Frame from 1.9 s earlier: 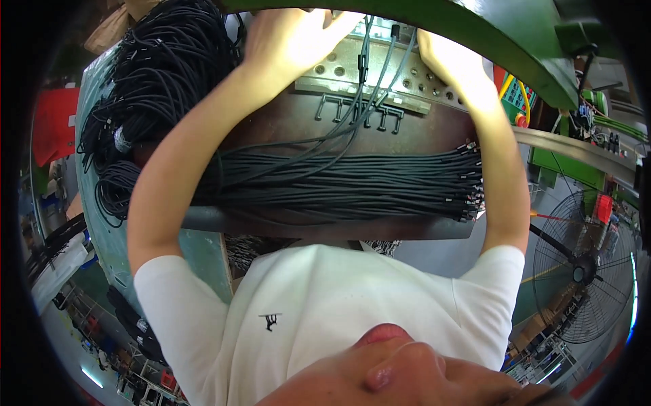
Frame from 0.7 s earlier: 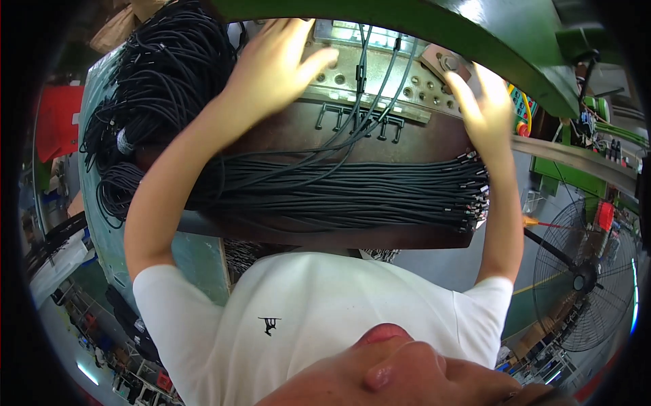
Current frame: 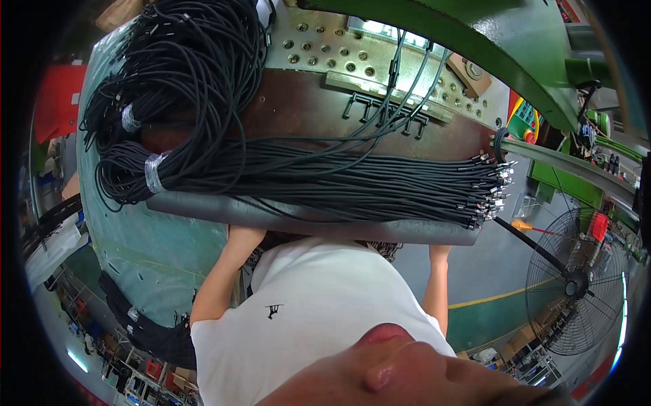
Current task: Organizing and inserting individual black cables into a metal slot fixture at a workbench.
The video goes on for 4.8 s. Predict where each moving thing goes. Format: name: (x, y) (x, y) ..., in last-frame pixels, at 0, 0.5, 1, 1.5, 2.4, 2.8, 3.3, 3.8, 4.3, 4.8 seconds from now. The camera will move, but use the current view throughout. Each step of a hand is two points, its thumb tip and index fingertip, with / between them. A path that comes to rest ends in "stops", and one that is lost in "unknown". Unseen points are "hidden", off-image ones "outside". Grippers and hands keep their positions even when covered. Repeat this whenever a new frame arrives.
metal slot fixture bar: (391, 94) (391, 94) (391, 94) (391, 94) (417, 112) (411, 115) (405, 150) stops
black plastic molding runner: (386, 113) (386, 113) (386, 113) (531, 193) hidden hidden hidden hidden hidden hidden
small bunch of black cables: hidden hidden hidden hidden (284, 195) (481, 242) (408, 199) (389, 189) (358, 182) (368, 184)
left hand: (266, 206)/(263, 190) (274, 215)/(274, 201) (379, 238)/(389, 169) (251, 171)/(264, 143) (307, 192)/(299, 180) (476, 252)/(465, 260) (414, 211)/(421, 210) (389, 191)/(399, 206) (359, 172)/(384, 184) (372, 178)/(391, 195)
right hand: (434, 222)/(445, 211) (437, 227)/(443, 218) (421, 122)/(442, 91) (537, 193)/(545, 183) (437, 118)/(437, 105) (436, 119)/(431, 107) (468, 159)/(444, 127) (421, 166)/(419, 152) (397, 151)/(389, 144) (401, 150)/(395, 144)

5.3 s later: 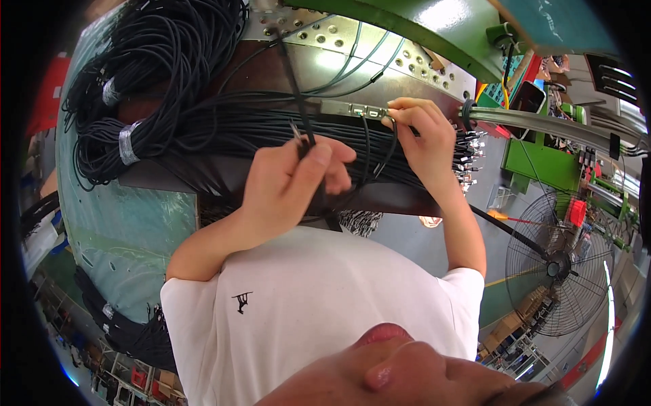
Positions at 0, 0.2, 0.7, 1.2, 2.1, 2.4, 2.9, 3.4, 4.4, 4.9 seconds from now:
metal slot fixture bar: (368, 112) (368, 112) (368, 112) (368, 112) (368, 112) (368, 112) (368, 112) (368, 112) (354, 99) hidden
small bunch of black cables: (348, 73) (348, 73) (348, 73) (348, 73) (348, 73) (348, 73) (347, 71) (379, 58) hidden hidden
small bunch of black cables: (317, 154) (359, 166) (364, 160) (366, 159) (383, 168) (393, 157) (382, 160) (382, 160) (359, 152) (355, 55)
left hand: (333, 152)/(349, 165) (358, 177)/(370, 200) (372, 172)/(376, 190) (338, 132)/(360, 130) (381, 168)/(379, 186) (425, 205)/(427, 195) outside (391, 15)/(411, 40) (353, 142)/(357, 157) outside/(371, 0)
right hand: (393, 123)/(394, 117) (377, 120)/(384, 117) (389, 142)/(380, 140) (399, 123)/(404, 115) (425, 128)/(427, 119) (412, 128)/(415, 121) (421, 100)/(412, 84) (426, 7)/(426, 13) (380, 102)/(378, 89) (413, 18)/(411, 8)

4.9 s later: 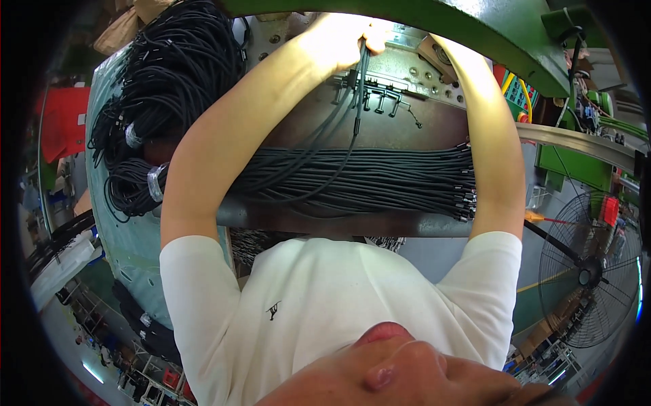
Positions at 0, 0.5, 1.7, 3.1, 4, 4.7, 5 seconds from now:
black plastic molding runner: (374, 97) (374, 97) (374, 97) (532, 180) hidden hidden hidden
small bunch of black cables: (356, 81) (371, 87) (287, 101) stops
small bunch of black cables: hidden hidden hidden hidden hidden (451, 195) (479, 180)
left hand: (363, 3)/(363, 18) (349, 27)/(342, 37) (262, 215)/(261, 204) (234, 175)/(240, 155) (253, 165)/(249, 150) (447, 206)/(426, 199) (480, 182)/(479, 195)
right hand: (416, 25)/(412, 14) (404, 36)/(408, 28) (431, 216)/(437, 207) (534, 175)/(545, 162) (483, 200)/(483, 166) (464, 203)/(488, 168) (530, 203)/(529, 187)

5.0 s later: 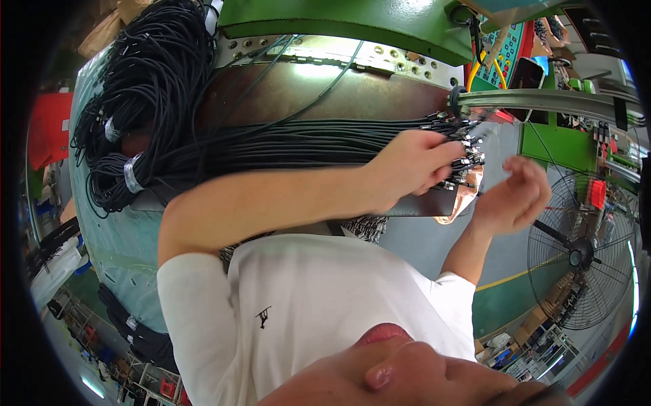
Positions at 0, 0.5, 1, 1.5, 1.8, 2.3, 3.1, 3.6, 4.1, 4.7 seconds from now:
metal slot fixture bar: (341, 61) (341, 93) (356, 116) stops
small bunch of black cables: (456, 152) (334, 144) (335, 147) (328, 164) (328, 174) (328, 160) (332, 163) (335, 150) (351, 158) (368, 156)
left hand: (457, 153)/(457, 168) (335, 156)/(353, 163) (333, 149)/(352, 168) (329, 162)/(345, 176) (322, 174)/(341, 190) (325, 167)/(340, 187) (325, 160)/(344, 170) (334, 152)/(346, 171) (359, 172)/(375, 181) (350, 120)/(374, 137)
right hand: (511, 170)/(508, 155) (368, 93)/(368, 78) (351, 150)/(343, 132) (355, 138)/(345, 126) (354, 125)/(338, 114) (357, 124)/(343, 110) (374, 115)/(372, 105) (364, 123)/(361, 113) (374, 140)/(366, 124) (393, 120)/(386, 113)

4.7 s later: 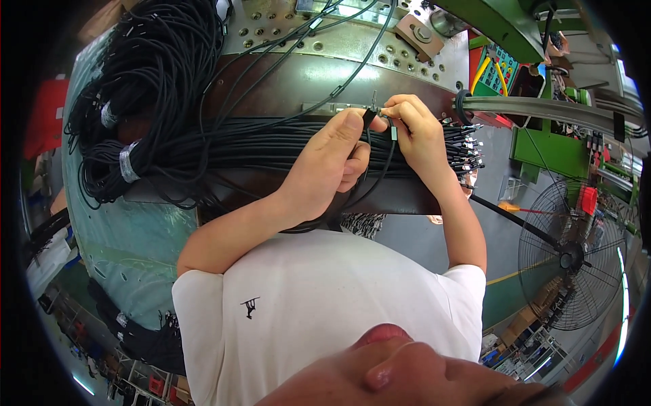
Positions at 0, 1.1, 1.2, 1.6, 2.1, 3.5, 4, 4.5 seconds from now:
metal slot fixture bar: hidden hidden hidden hidden (362, 20) (346, 54) stops
black plastic molding runner: hidden hidden hidden hidden (385, 46) (349, 70) stops
small bunch of black cables: (290, 56) (290, 56) (325, 41) (369, 58) hidden hidden hidden hidden
small bunch of black cables: (372, 152) (377, 159) (377, 159) (377, 159) (377, 159) (351, 55) (355, 57) (316, 67)
left hand: (359, 115)/(381, 134) (327, 69)/(325, 58) (324, 9)/(322, 11) (380, 24)/(399, 48) (197, 80)/(197, 104) outside outside (263, 103)/(265, 64)
right hand: (397, 117)/(391, 111) (409, 125)/(408, 120) (408, 126)/(406, 118) (417, 2)/outside (379, 45)/(383, 39) (391, 15)/(386, 6) (392, 18)/(397, 13) (480, 121)/(487, 103)

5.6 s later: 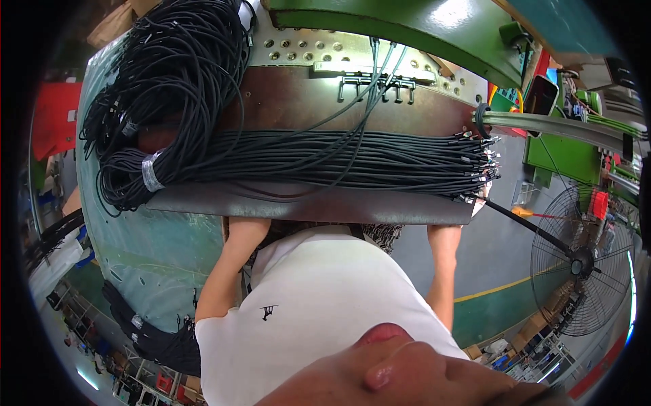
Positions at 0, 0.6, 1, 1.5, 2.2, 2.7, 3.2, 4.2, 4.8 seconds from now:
metal slot fixture bar: (374, 71) (374, 71) (374, 71) (371, 72) (386, 132) stops
black plastic molding runner: (377, 87) (405, 114) (525, 204) hidden hidden hidden hidden hidden hidden
small bunch of black cables: hidden hidden hidden (363, 166) (403, 189) (367, 166) (352, 181) (360, 166) (364, 162)
left hand: (271, 205)/(272, 191) (328, 167)/(320, 122) (287, 144)/(287, 127) (361, 178)/(355, 166) (405, 203)/(409, 209) (381, 166)/(396, 176) (362, 176)/(377, 184) (372, 167)/(386, 192) (351, 155)/(370, 170)
right hand: (430, 215)/(433, 209) (427, 115)/(438, 101) (534, 172)/(543, 155) (395, 72)/(386, 61) (446, 134)/(409, 122) (405, 148)/(400, 131) (398, 147)/(395, 136) (391, 146)/(393, 134) (409, 144)/(400, 138)

